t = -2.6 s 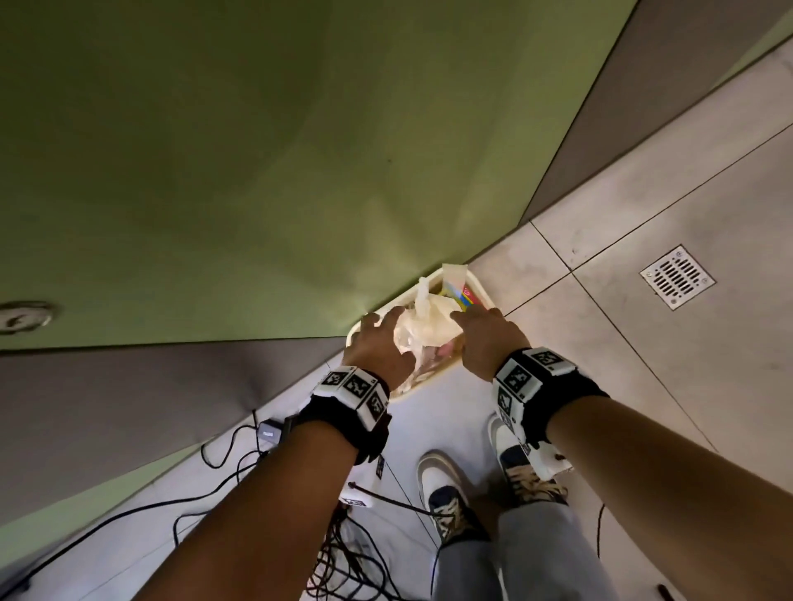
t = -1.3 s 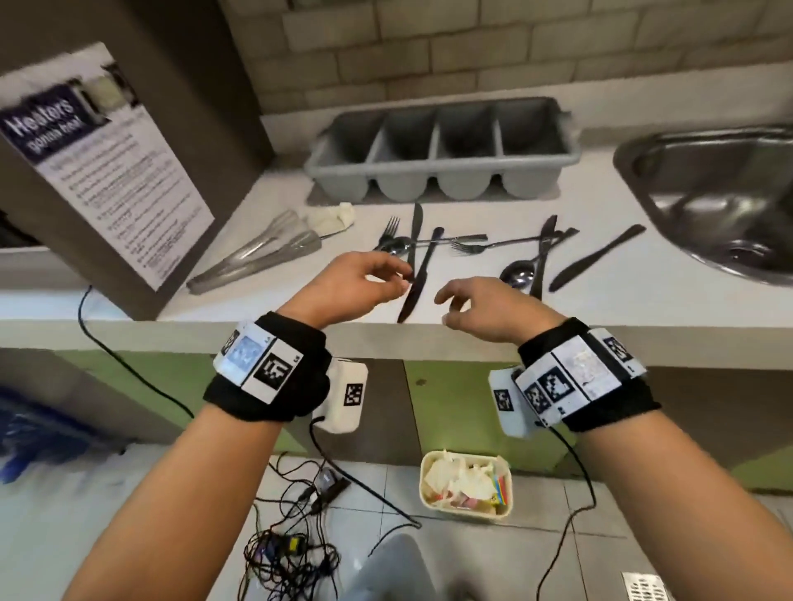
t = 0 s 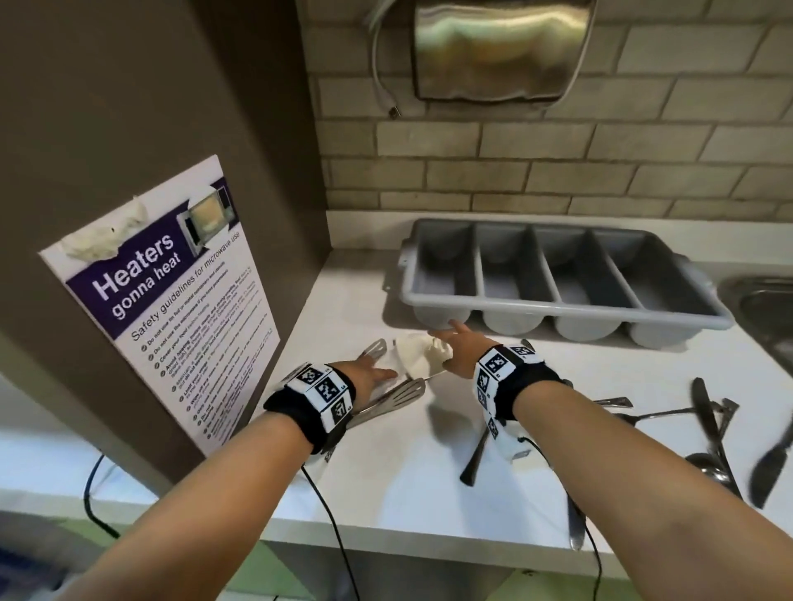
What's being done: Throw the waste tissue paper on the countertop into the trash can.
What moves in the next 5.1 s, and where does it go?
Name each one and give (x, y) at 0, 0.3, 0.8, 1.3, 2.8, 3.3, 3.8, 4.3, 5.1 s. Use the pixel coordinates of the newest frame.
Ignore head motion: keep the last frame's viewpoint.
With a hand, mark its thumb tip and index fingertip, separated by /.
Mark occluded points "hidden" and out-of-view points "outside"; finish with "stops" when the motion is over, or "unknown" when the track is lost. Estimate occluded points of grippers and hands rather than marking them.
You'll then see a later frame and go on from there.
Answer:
cream tissue paper: (423, 354) (419, 354) (430, 360) (447, 349) hidden hidden hidden hidden outside
left hand: (370, 395)/(390, 372) (373, 387)/(382, 377) (371, 386)/(380, 387) (371, 345)/(388, 345) unknown
right hand: (447, 366)/(431, 330) (436, 370)/(436, 354) (455, 349)/(450, 346) (472, 358)/(464, 334) unknown

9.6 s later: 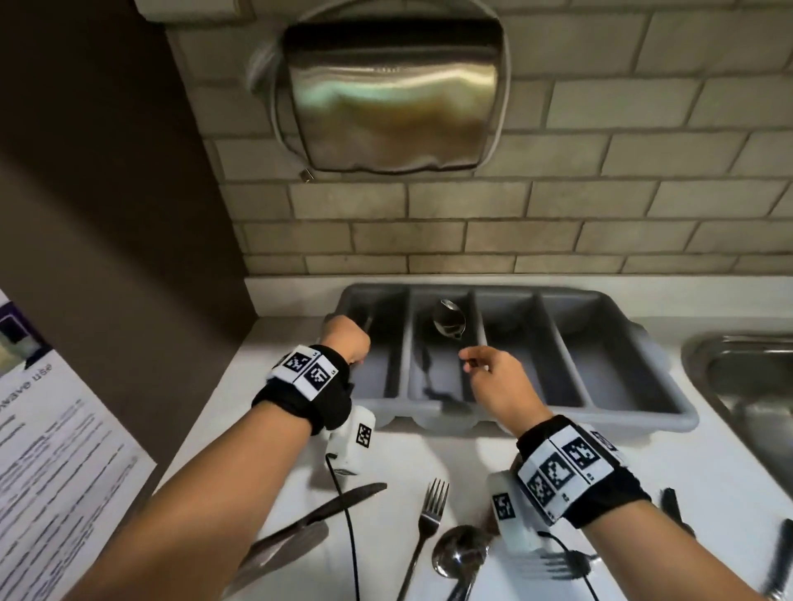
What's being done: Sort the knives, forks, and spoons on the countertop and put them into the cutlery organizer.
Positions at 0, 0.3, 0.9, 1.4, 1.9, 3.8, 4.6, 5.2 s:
steel table knife: (368, 325) (367, 374) (378, 365) stops
steel spoon: (451, 322) (438, 322) (439, 333) (440, 340) stops
steel spoon: (462, 550) (462, 550) (462, 550) (462, 550) hidden (449, 319) (442, 336) (442, 336)
steel fork: (421, 539) (421, 539) (421, 539) (421, 539) (421, 539) (378, 352) hidden hidden
right hand: (475, 366)/(460, 355) (456, 357)/(445, 346) unknown

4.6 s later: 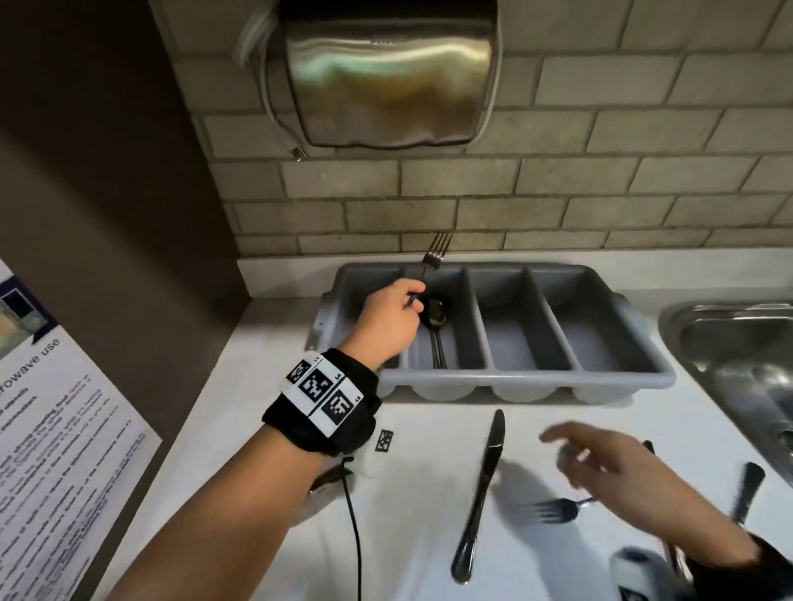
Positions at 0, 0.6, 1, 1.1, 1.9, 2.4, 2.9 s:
steel fork: (567, 508) (567, 508) (567, 508) (567, 508) (609, 491) (582, 485) (578, 473)
steel table knife: (663, 520) (663, 520) (663, 520) (663, 520) (714, 563) (683, 532) (667, 516)

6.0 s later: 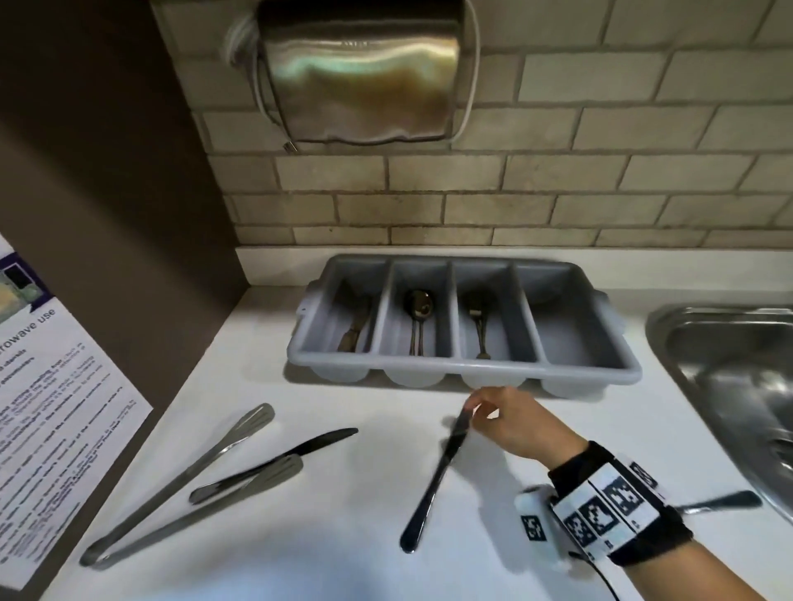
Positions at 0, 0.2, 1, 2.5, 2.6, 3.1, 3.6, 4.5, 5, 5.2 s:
steel table knife: (437, 477) (437, 477) (468, 435) (502, 436) (506, 434) (489, 435) (423, 382) (351, 326) stops
steel table knife: (715, 504) (715, 504) (664, 523) (530, 447) (531, 446) (511, 439) (435, 382) (359, 326) stops

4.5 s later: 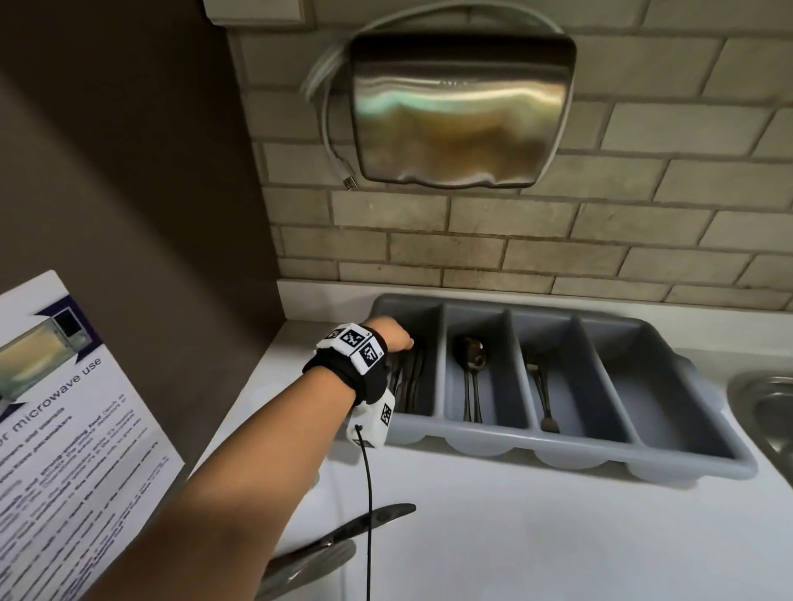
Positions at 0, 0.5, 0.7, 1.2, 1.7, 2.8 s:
steel table knife: (341, 533) (341, 533) (341, 533) (341, 533) (312, 546) (440, 392)
metal tongs: (304, 569) (304, 569) (304, 569) (273, 560) (256, 555) (319, 400)

